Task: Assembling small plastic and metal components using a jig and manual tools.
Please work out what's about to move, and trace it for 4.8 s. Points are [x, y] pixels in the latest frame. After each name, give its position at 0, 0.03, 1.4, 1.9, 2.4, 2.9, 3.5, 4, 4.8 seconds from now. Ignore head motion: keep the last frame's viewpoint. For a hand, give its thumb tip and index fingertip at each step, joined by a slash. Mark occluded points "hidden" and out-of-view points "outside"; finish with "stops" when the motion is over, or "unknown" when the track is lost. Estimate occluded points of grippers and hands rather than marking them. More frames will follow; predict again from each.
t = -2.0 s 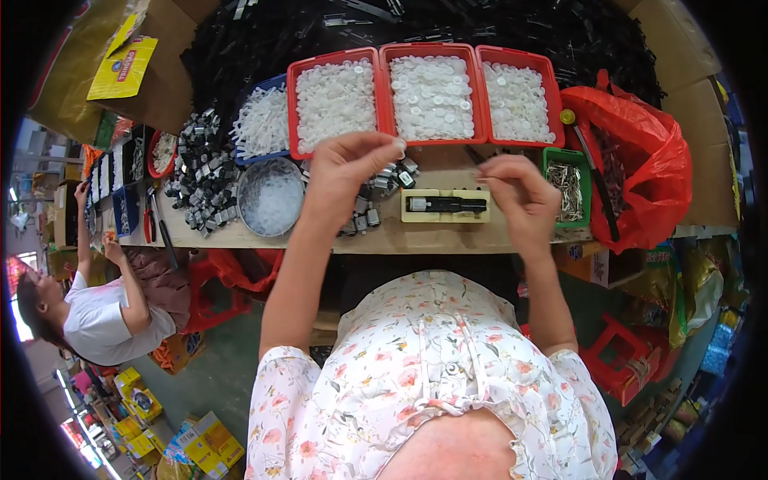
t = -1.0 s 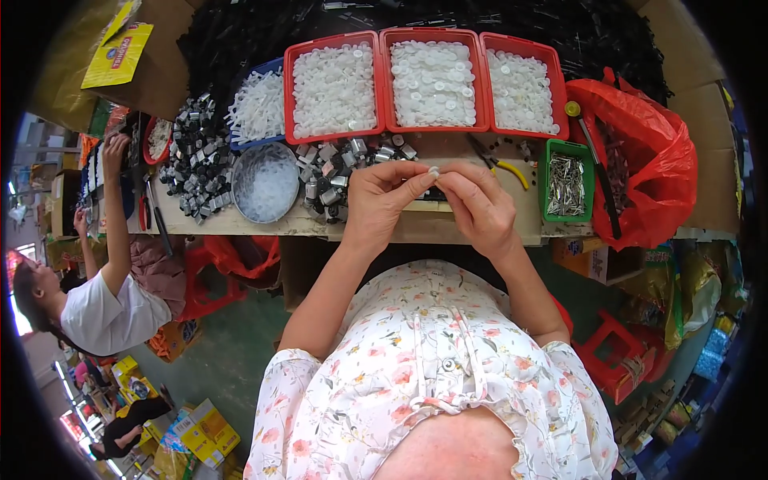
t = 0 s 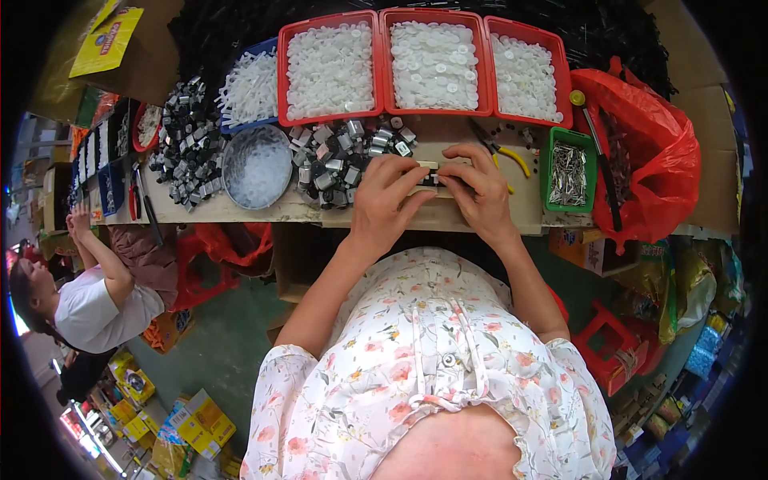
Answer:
small white plastic gear: hidden hidden hidden hidden [469, 103] [473, 123] [473, 133] [469, 148] [444, 175]
thin metal pin: hidden hidden hidden [534, 149] [515, 146] [477, 130] [475, 136] [471, 145] [445, 172]
left hand: [428, 193]/[425, 169] [427, 195]/[425, 171] [462, 99]/[472, 91] [462, 96]/[466, 90] [466, 97]/[466, 89] [466, 123]/[468, 118] [469, 137]/[469, 126] [463, 146]/[463, 143] [433, 180]/[428, 171]
right hand: [448, 177]/[446, 169] [446, 177]/[445, 169] [565, 169]/[566, 163] [543, 155]/[545, 147] [525, 152]/[524, 143] [486, 138]/[486, 126] [483, 142]/[484, 131] [476, 148]/[483, 140] [461, 175]/[463, 167]

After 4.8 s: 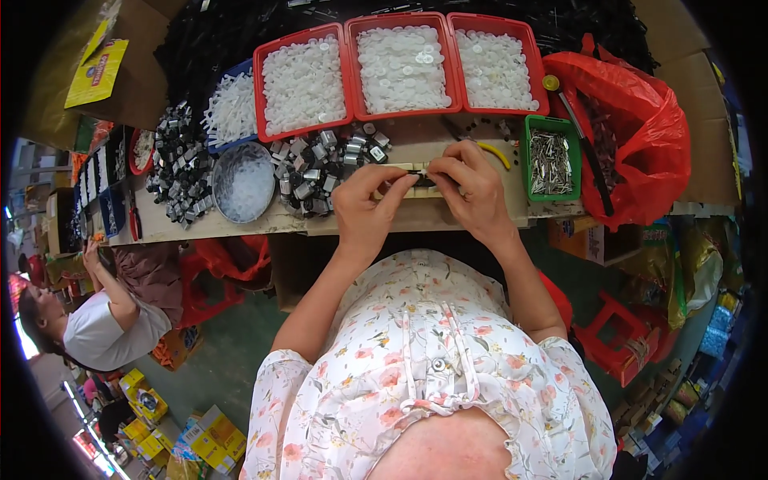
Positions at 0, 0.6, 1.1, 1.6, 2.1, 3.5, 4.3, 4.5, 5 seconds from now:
small white plastic gear: hidden hidden hidden hidden hidden [490, 128] [474, 138] [473, 148] [451, 161]
thin metal pin: hidden hidden hidden hidden hidden [497, 138] [479, 142] [474, 149] [452, 164]
left hand: [409, 182]/[404, 173] [405, 203]/[412, 185] [400, 204]/[406, 184] [407, 210]/[413, 193] [477, 117]/[476, 110] [484, 124]/[482, 123] [470, 148]/[468, 138] [470, 166]/[464, 143] [457, 174]/[451, 152]
right hand: [437, 174]/[437, 165] [427, 182]/[427, 175] [430, 188]/[424, 179] [464, 176]/[460, 165] [551, 152]/[555, 148] [503, 142]/[506, 132] [483, 147]/[486, 136] [482, 155]/[483, 146] [461, 168]/[462, 159]

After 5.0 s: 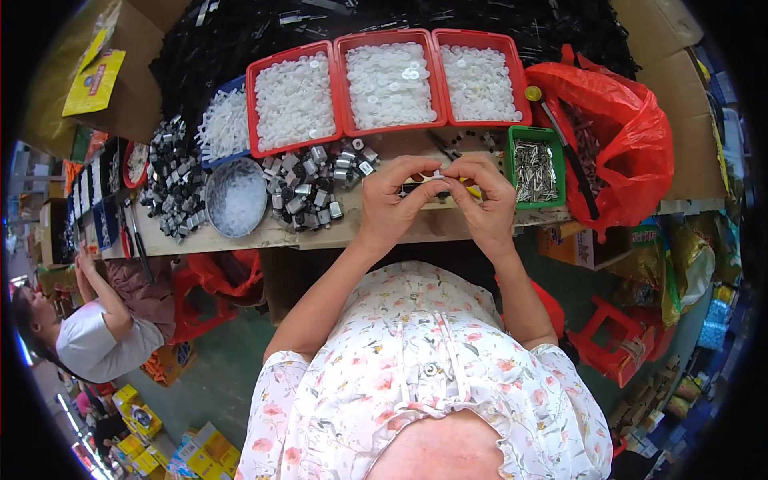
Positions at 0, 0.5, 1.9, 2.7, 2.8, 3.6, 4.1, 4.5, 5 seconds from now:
small white plastic gear: [437, 174] [423, 183] hidden hidden hidden hidden hidden hidden hidden
thin metal pin: [438, 176] [425, 185] hidden hidden hidden hidden hidden hidden hidden
white plastic lever: hidden hidden hidden [231, 106] [233, 99] [241, 171] [244, 181] [245, 186] [346, 173]
grey metal blade piece: hidden hidden hidden hidden hidden [569, 140] [509, 143] [469, 150] [403, 193]
left hand: [443, 186]/[436, 165] [424, 200]/[413, 174] [400, 217]/[402, 199] [233, 107]/[230, 96] [233, 101]/[230, 92] [236, 173]/[231, 171] [240, 188]/[236, 184] [242, 192]/[237, 189] [337, 181]/[335, 172]
right hand: [447, 180]/[447, 172] [435, 189]/[437, 182] [495, 165]/[489, 149] [596, 142]/[599, 127] [598, 136]/[595, 124] [567, 153]/[564, 130] [514, 157]/[505, 134] [480, 165]/[466, 137] [421, 203]/[407, 190]

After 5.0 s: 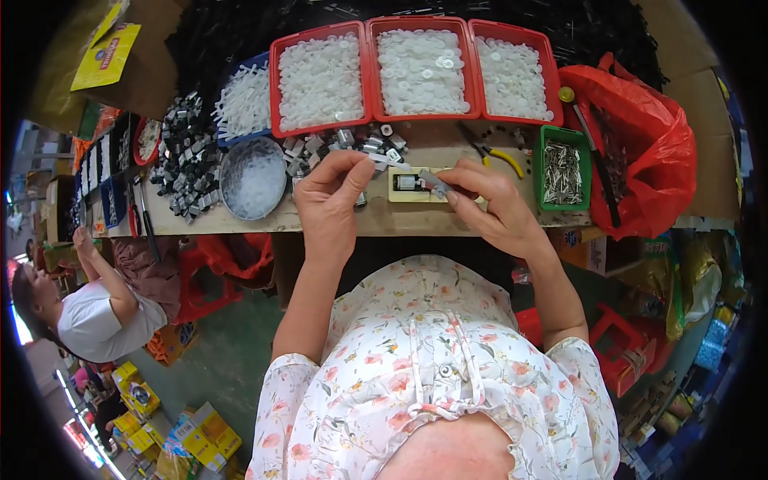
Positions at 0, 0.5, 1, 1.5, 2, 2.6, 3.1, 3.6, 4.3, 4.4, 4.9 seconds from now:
white plastic lever: [377, 158] [410, 174] [432, 184] [445, 189] [438, 180] [440, 182] [454, 183] [453, 184] hidden hidden hidden
grey metal blade piece: [434, 184] [440, 183] [453, 188] [470, 195] [474, 183] [466, 185] stops
left hand: [368, 166]/[365, 156] [396, 177]/[395, 170] [419, 184]/[417, 183] [433, 192]/[433, 180] [431, 187]/[428, 173] [427, 186]/[427, 174] [443, 189]/[443, 179] [439, 191]/[445, 180] [433, 188]/[434, 176] unknown
right hand: [453, 196]/[439, 181] [463, 195]/[447, 177] [457, 206]/[460, 177] [465, 213]/[470, 186] [482, 196]/[483, 177] [472, 188]/[470, 177] [472, 197]/[474, 179] [474, 201]/[475, 183] [528, 12]/outside [526, 21]/[518, 12] [524, 26]/[519, 8]

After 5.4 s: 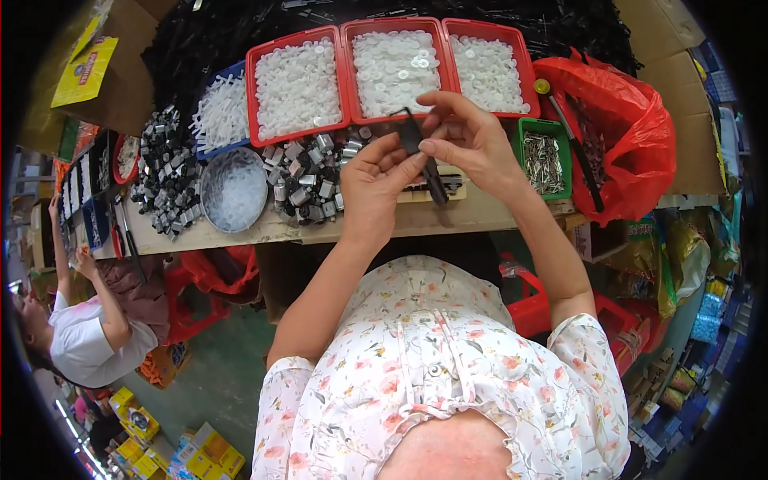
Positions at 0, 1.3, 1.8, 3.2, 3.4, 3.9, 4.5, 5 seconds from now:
small mallet with yellow head: [570, 134] [570, 134] [570, 134] [498, 212] [497, 213] [458, 192] [463, 187] [493, 211]
long black plastic cover: [420, 156] [411, 181] [419, 181] stops
left hand: [421, 157]/[410, 129] [349, 173]/[332, 155] [408, 189]/[406, 171] [412, 200]/[418, 176] [414, 198]/[421, 177] [427, 222]/[431, 188] [422, 226]/[425, 198] [415, 206]/[420, 184]
right hand: [421, 156]/[417, 115] [435, 193]/[431, 171] [434, 193]/[430, 171] [484, 211]/[471, 181] [483, 211]/[474, 181] [454, 196]/[437, 171] [455, 186]/[439, 164] [482, 210]/[475, 185]

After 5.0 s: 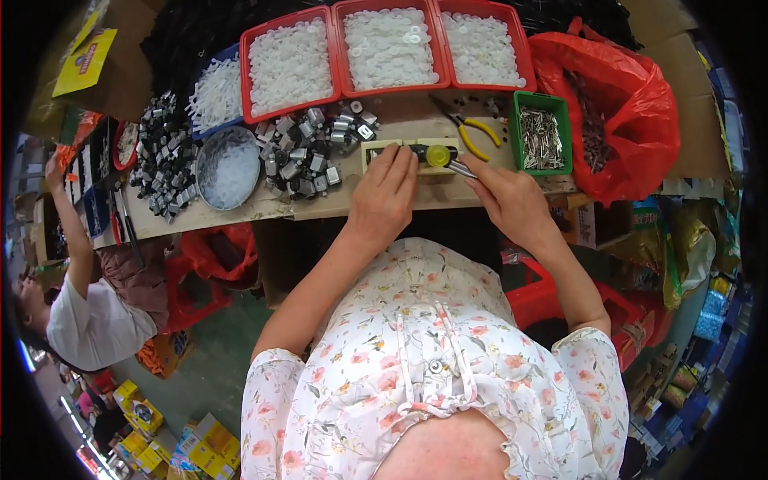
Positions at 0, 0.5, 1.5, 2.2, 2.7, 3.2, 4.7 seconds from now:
small mallet with yellow head: [490, 184] [540, 129] [537, 84] stops
yellow-handled pliers: [466, 126] [466, 126] [471, 132] [483, 150] [481, 145] [477, 181] [454, 125]
black plastic housing with motor: [415, 155] [415, 155] [422, 144] [415, 139] [411, 140] [401, 199] outside
long black plastic cover: [415, 151] [415, 151] [426, 143] [416, 139] [413, 139] [401, 199] outside
left hand: [410, 179]/[414, 156] [419, 175]/[417, 152] [430, 155]/[431, 132] [425, 147]/[422, 124] [441, 143]/[431, 122] [427, 169]/[436, 189] outside
right hand: [478, 182]/[471, 157] [526, 121]/[527, 103] [486, 149]/[483, 138] [501, 172]/[478, 151] [500, 161]/[488, 147] [489, 189]/[486, 185] [473, 155]/[466, 121]

